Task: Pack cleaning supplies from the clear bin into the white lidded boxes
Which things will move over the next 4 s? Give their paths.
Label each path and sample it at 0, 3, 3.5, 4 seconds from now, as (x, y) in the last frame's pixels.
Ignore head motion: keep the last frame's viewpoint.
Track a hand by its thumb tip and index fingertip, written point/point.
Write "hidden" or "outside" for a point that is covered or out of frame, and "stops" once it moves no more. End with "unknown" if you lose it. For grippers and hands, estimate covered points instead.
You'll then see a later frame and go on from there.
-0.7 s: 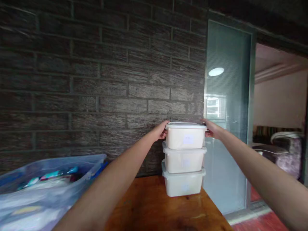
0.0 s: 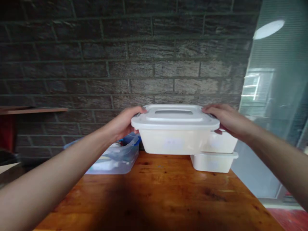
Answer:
white plastic box with gray latches: (174, 137) (163, 167) stops
gray-white box lid with handle: (174, 116) (164, 150) stops
left hand: (147, 112)/(147, 117) (140, 159)/(143, 152) unknown
right hand: (202, 112)/(203, 116) (182, 159)/(179, 153) stops

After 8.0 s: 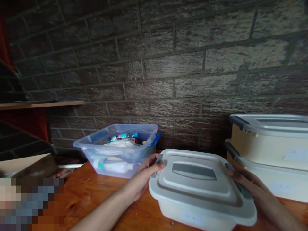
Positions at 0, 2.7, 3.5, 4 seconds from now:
white plastic box with gray latches: (198, 204) (194, 186) (194, 186) (199, 194)
gray-white box lid with handle: (196, 176) hidden outside outside
left hand: (164, 165)/(165, 158) outside outside (175, 167)/(179, 161)

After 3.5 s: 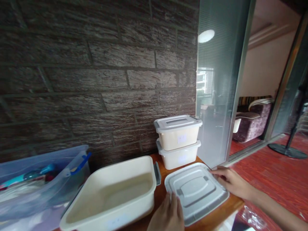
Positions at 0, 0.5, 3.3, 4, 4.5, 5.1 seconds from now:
white plastic box with gray latches: (115, 196) (123, 202) (121, 195) stops
gray-white box lid with handle: (196, 190) (179, 181) stops
green cleaning cloth: hidden hidden (23, 155) (113, 156) (104, 161) (90, 178)
white work gloves: (19, 192) (19, 192) outside outside stops
left hand: (174, 211)/(179, 202) (89, 193)/(100, 183) outside (100, 154)/(108, 161) (100, 158)/(90, 166) (100, 162)/(88, 169)

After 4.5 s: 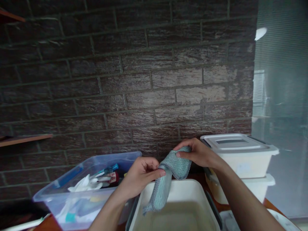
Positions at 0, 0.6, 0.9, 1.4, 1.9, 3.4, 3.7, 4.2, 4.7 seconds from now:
green cleaning cloth: (167, 175) (159, 190) (156, 196) (160, 181) (172, 180) (167, 170) (164, 171) (166, 169) (166, 167)
left hand: (165, 171)/(157, 177) (165, 175)/(155, 179) (168, 171)/(160, 178) (161, 168)/(153, 172) (140, 151)/(142, 151) (125, 143)/(127, 141) (125, 143)/(125, 142) (127, 143)/(127, 140) (128, 143)/(128, 140)
right hand: (178, 156)/(174, 152) (180, 170)/(176, 166) (182, 196)/(176, 180) (181, 160)/(185, 162) (194, 134)/(195, 138) (195, 138)/(195, 141) (195, 137)/(195, 141) (196, 136)/(196, 139) (197, 136)/(196, 140)

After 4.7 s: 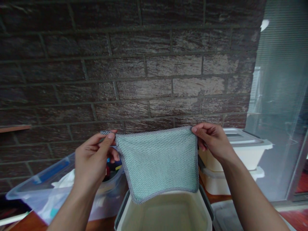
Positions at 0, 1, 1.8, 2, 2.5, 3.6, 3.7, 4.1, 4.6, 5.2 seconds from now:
green cleaning cloth: (159, 162) (160, 165) (157, 162) (158, 162) (158, 163) (168, 170) (169, 171) (169, 175) (163, 187) (146, 184)
left hand: (116, 136)/(117, 133) (114, 136)/(116, 134) (112, 136)/(114, 132) (113, 136)/(114, 132) (112, 136)/(114, 133) (121, 137)/(123, 137) (121, 137)/(122, 138) (125, 138)/(124, 138) (166, 200)/(163, 164) (141, 160)/(148, 164)
right hand: (193, 129)/(193, 134) (193, 131)/(192, 133) (191, 130)/(191, 131) (192, 129)/(192, 131) (192, 130)/(192, 131) (194, 134)/(195, 139) (195, 135)/(193, 136) (195, 149)/(188, 149) (168, 168)/(166, 167) (161, 179)/(166, 180)

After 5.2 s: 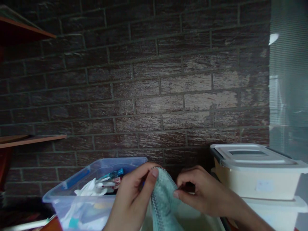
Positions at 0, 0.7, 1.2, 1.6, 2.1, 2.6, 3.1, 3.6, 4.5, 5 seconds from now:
green cleaning cloth: (164, 200) (164, 192) (178, 184) (180, 182) (181, 181) (189, 185) (187, 187) (177, 179) (174, 184) (176, 185)
left hand: (159, 173)/(165, 179) (140, 151)/(143, 151) (141, 159)/(143, 157) (140, 151)/(141, 159) (141, 150)/(143, 158) (147, 155)/(149, 159) (143, 153)/(145, 159) (142, 151)/(143, 154) stops
right hand: (177, 196)/(183, 199) (194, 168)/(199, 174) (210, 143)/(207, 136) (213, 142)/(212, 143) (215, 138)/(218, 149) (217, 139)/(219, 143) (216, 139)/(214, 142) (210, 139)/(208, 142) (206, 141)/(204, 143) (208, 141)/(206, 143)

